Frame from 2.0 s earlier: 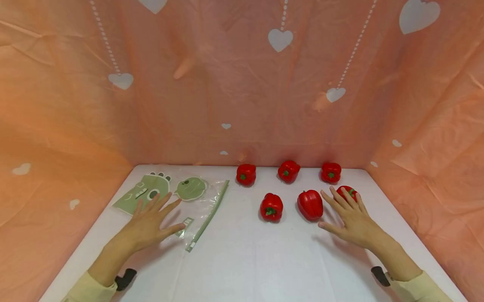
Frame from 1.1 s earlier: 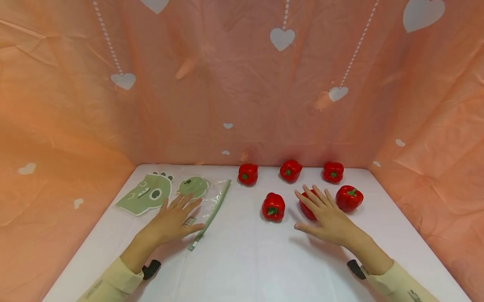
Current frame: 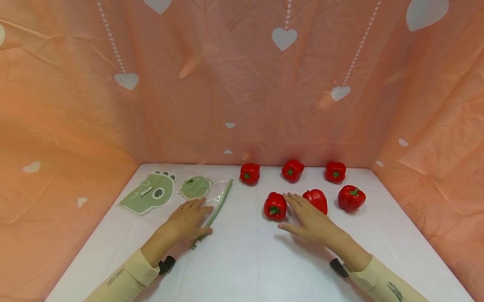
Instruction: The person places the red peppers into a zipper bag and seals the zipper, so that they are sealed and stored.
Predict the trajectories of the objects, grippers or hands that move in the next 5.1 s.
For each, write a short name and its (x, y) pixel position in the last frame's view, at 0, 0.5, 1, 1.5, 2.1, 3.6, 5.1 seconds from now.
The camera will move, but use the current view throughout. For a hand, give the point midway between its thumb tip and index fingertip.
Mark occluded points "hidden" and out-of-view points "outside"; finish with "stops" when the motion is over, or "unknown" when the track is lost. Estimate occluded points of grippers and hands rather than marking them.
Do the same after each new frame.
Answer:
clear zipper bag with green dinosaur print: (178, 200) (178, 200) (178, 200) (179, 199) (181, 198) (195, 196) (200, 194)
red bell pepper: (275, 206) (275, 206) (273, 207) (271, 204) (270, 203) (253, 191) (243, 203)
left hand: (209, 221) (208, 220) (206, 218) (206, 218) (209, 213) (228, 206) (226, 191)
right hand: (279, 211) (276, 209) (271, 207) (267, 204) (273, 207) (255, 195) (246, 206)

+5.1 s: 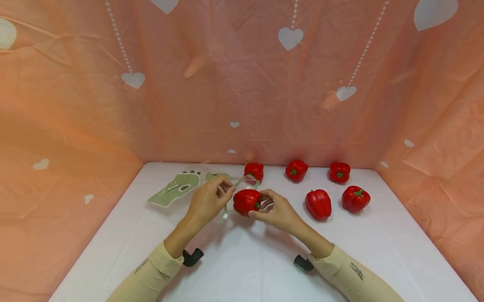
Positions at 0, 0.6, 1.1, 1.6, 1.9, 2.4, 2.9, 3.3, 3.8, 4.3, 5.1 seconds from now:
red bell pepper: (247, 202) (242, 201) (239, 199) (201, 191) stops
right hand: (250, 205) (243, 203) (242, 201) (245, 198) (253, 199) (271, 202) (290, 204) (303, 203) (315, 201) (320, 205) (318, 209)

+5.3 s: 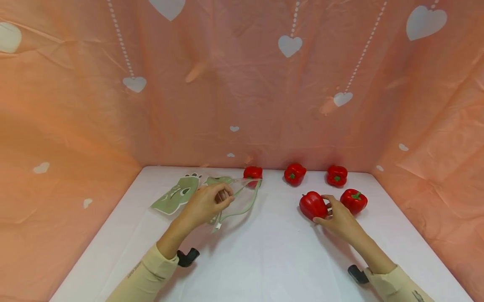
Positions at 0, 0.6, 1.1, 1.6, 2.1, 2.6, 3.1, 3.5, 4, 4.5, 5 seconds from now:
red bell pepper: (313, 206) (304, 205) (292, 203) (279, 202) (262, 202) (253, 200) (246, 199) (244, 197) (243, 198) (237, 199) (237, 199)
right hand: (315, 211) (307, 210) (297, 208) (284, 205) (268, 206) (258, 204) (253, 201) (250, 197) (249, 197) (251, 199) (265, 202)

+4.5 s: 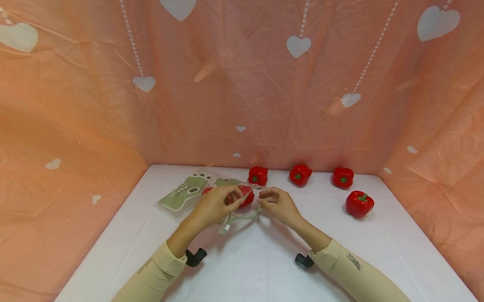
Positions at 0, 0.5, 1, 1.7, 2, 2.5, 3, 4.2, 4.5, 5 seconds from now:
right hand: (257, 199) (270, 202) (291, 206) (318, 201) (331, 198) (344, 197) (351, 197) (356, 200) (357, 201) (348, 201)

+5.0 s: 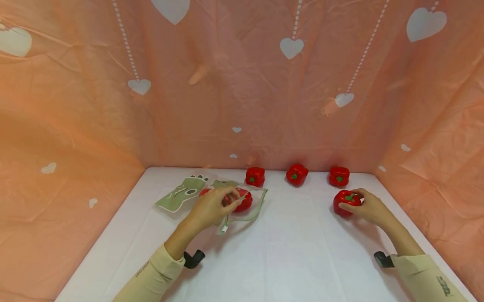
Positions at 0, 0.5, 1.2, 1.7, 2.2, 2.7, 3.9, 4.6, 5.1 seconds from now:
red bell pepper: (347, 203) (327, 201) (299, 203) (282, 205) (266, 208) (254, 210) (244, 206) (238, 209) (229, 203)
right hand: (344, 200) (325, 199) (302, 203) (287, 207) (271, 210) (260, 213) (247, 207) (241, 211) (238, 213)

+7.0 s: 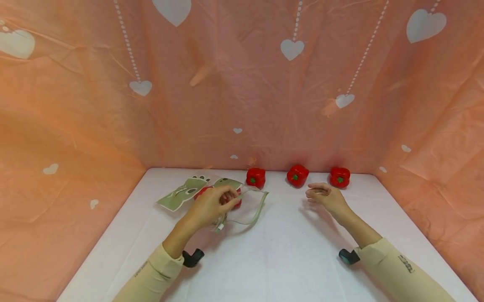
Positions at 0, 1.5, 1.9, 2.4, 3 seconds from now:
right hand: (306, 189) (341, 173) (343, 173) stops

